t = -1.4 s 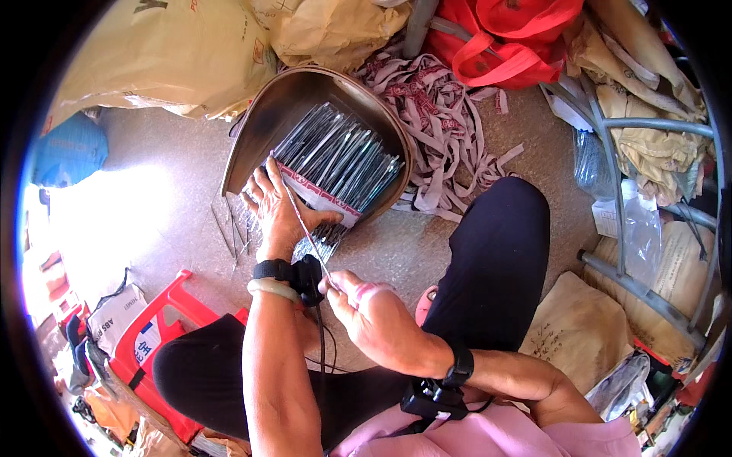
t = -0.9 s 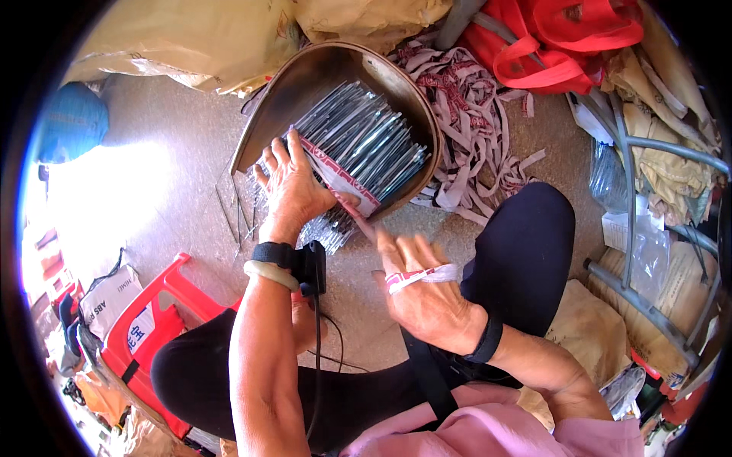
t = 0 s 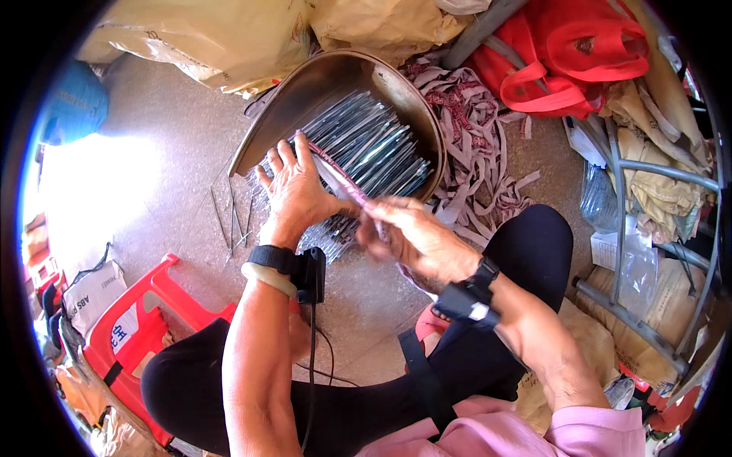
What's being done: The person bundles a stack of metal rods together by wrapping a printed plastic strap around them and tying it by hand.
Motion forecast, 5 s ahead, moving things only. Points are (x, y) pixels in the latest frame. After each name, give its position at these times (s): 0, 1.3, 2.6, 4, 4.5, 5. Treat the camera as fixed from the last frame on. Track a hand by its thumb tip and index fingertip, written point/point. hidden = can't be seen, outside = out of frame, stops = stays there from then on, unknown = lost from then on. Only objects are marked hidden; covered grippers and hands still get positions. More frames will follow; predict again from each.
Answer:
bundle of metal rods: (343, 171) (350, 175) (349, 184) (353, 173) (352, 178) (359, 182)
red and white printed strap: (340, 183) (350, 188) (349, 210) (341, 192) (351, 195) (362, 195)
left hand: (349, 212)/(295, 133) (356, 215)/(300, 134) (365, 128)/(314, 92) (360, 223)/(324, 133) (356, 214)/(300, 129) (366, 220)/(313, 132)
right hand: (361, 216)/(354, 238) (335, 257)/(333, 243) (370, 237)/(364, 248) (354, 227)/(352, 235) (359, 255)/(356, 260) (373, 302)/(370, 298)

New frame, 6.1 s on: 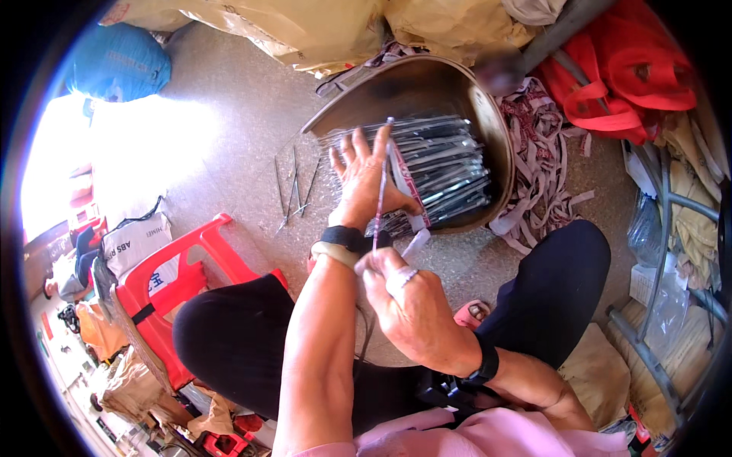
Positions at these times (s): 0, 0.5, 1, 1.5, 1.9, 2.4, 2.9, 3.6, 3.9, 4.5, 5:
bundle of metal rods: (409, 174) (408, 164) (404, 165) (409, 168) (406, 169) (404, 158) (394, 144) (392, 139) (392, 134) (396, 156) (395, 158)
red and white printed strap: (404, 181) (414, 185) (410, 175) (420, 186) (411, 182) (393, 173) (381, 149) (382, 141) (387, 135) (392, 160) (390, 160)
left hand: (411, 210)/(383, 122) (421, 202)/(360, 128) (404, 193)/(353, 119) (401, 206)/(358, 122) (399, 199)/(359, 118) (392, 187)/(358, 108) (370, 152)/(356, 87) (369, 133)/(363, 82) (373, 121)/(369, 90) (380, 135)/(384, 104) (378, 138)/(381, 98)
right hand: (374, 274)/(368, 267) (409, 293)/(403, 287) (401, 269)/(403, 264) (415, 282)/(412, 274) (420, 270)/(414, 273) (420, 217)/(423, 231) (402, 187)/(408, 199) (399, 179)/(400, 190) (394, 182)/(396, 194) (402, 209)/(398, 217) (396, 208)/(398, 214)

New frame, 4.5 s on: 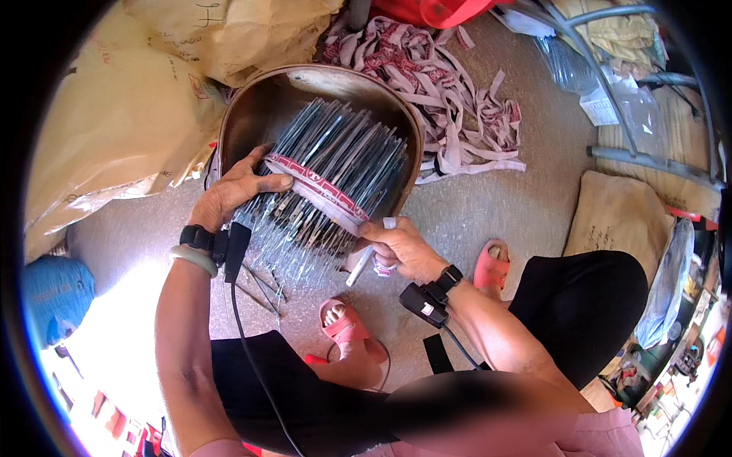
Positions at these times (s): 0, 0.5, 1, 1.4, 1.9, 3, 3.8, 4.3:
bundle of metal rods: (318, 186) (319, 188) (347, 193) (325, 187) (332, 178) (337, 194) (348, 191) (347, 191)
red and white printed strap: (317, 193) (316, 194) (347, 195) (319, 191) (320, 185) (340, 199) (372, 205) (369, 205)
left hand: (289, 182)/(270, 150) (289, 186)/(263, 147) (288, 184)/(305, 182) (242, 104)/(220, 87) (261, 116)/(207, 123) (351, 228)/(269, 173) (367, 234)/(271, 186) (376, 233)/(279, 189)
right hand: (363, 227)/(365, 236) (356, 229)/(362, 232) (380, 220)/(397, 237) (355, 206)/(375, 226) (342, 206)/(367, 231) (365, 216)/(379, 243) (334, 294)/(337, 283) (406, 309)/(398, 297)

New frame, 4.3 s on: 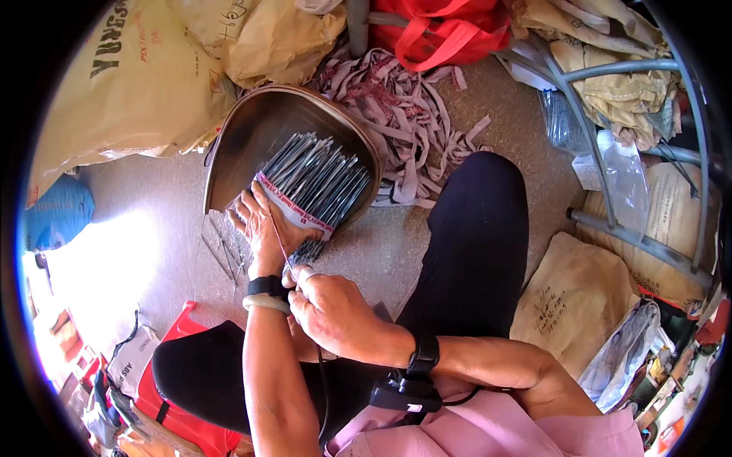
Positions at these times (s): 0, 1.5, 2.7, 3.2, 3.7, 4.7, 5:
bundle of metal rods: (303, 194) (305, 194) (297, 191) (292, 181) (279, 164) (279, 169) (283, 182)
red and white printed strap: (293, 209) (298, 205) (290, 199) (285, 187) (270, 172) (270, 173) (277, 187)
left hand: (319, 234)/(252, 179) (311, 233)/(250, 174) (292, 227)/(254, 157) (278, 202)/(254, 141) (252, 170)/(255, 125) (247, 163)/(259, 128) (242, 165)/(261, 155)
right hand: (296, 292)/(297, 283) (305, 285)/(300, 276) (327, 253)/(326, 267) (304, 226)/(311, 240) (276, 206)/(294, 218) (285, 208)/(292, 206) (292, 215)/(305, 216)

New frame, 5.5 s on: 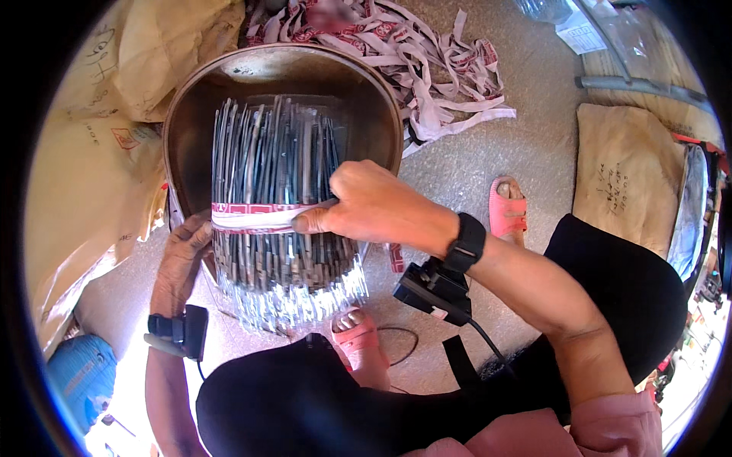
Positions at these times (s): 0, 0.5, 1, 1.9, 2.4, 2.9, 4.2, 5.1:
bundle of metal rods: (281, 210) (290, 208) (287, 206) (282, 216) (317, 201) (304, 196) (307, 199) (292, 196)
red and white printed strap: (265, 217) (305, 214) (322, 217) (286, 212) (240, 213) (319, 194) (316, 174) (283, 186)
left hand: (209, 228)/(213, 213) (296, 223)/(299, 206) (291, 219)/(290, 213) (250, 226)/(252, 217) (242, 210)/(245, 206) (284, 197)/(286, 198) (271, 170)/(277, 183) (274, 175)/(279, 175)
right hand: (296, 238)/(354, 213) (316, 220)/(353, 223) (351, 222)/(343, 200) (300, 221)/(300, 227) (249, 201)/(262, 195) (376, 188)/(373, 181) (360, 179)/(355, 195) (264, 177)/(275, 161)

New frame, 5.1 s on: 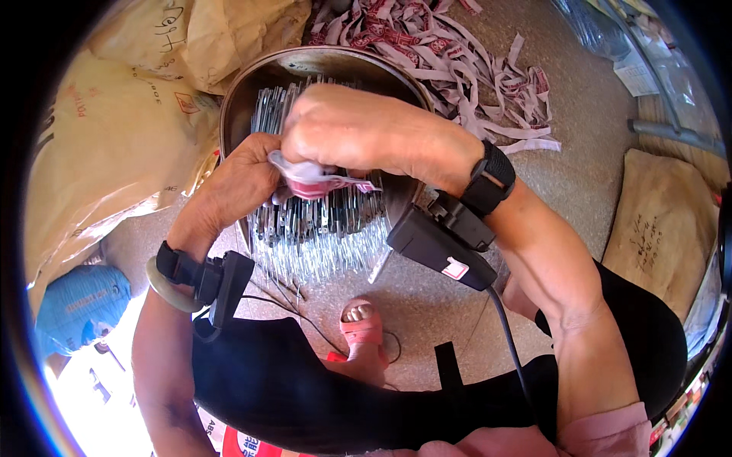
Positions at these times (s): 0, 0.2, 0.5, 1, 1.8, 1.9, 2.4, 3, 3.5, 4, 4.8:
bundle of metal rods: (315, 189) (310, 182) (325, 175) (314, 182) (305, 178) (316, 185) (317, 184) (317, 182) (317, 182) (317, 182) (333, 175)
red and white printed strap: (311, 178) (311, 171) (326, 139) (309, 124) (261, 169) (367, 153) (356, 148) (322, 167) (342, 152) (331, 166) (342, 158)
left hand: (307, 167)/(313, 168) (317, 143)/(324, 155) (305, 136)/(320, 148) (301, 133)/(314, 143) (394, 109)/(403, 43) (341, 131)/(356, 61) (308, 161)/(301, 159) (315, 167)/(319, 171) (309, 159)/(317, 166) (313, 163)/(319, 166) (320, 139)/(333, 99)
right hand: (291, 168)/(305, 156) (329, 62)/(330, 75) (370, 121)/(364, 112) (324, 156)/(322, 146) (325, 171)/(323, 146) (320, 169)/(316, 159) (324, 155)/(321, 152) (339, 175)/(353, 157) (431, 133)/(438, 131) (339, 188)/(352, 183) (362, 168)/(373, 173)

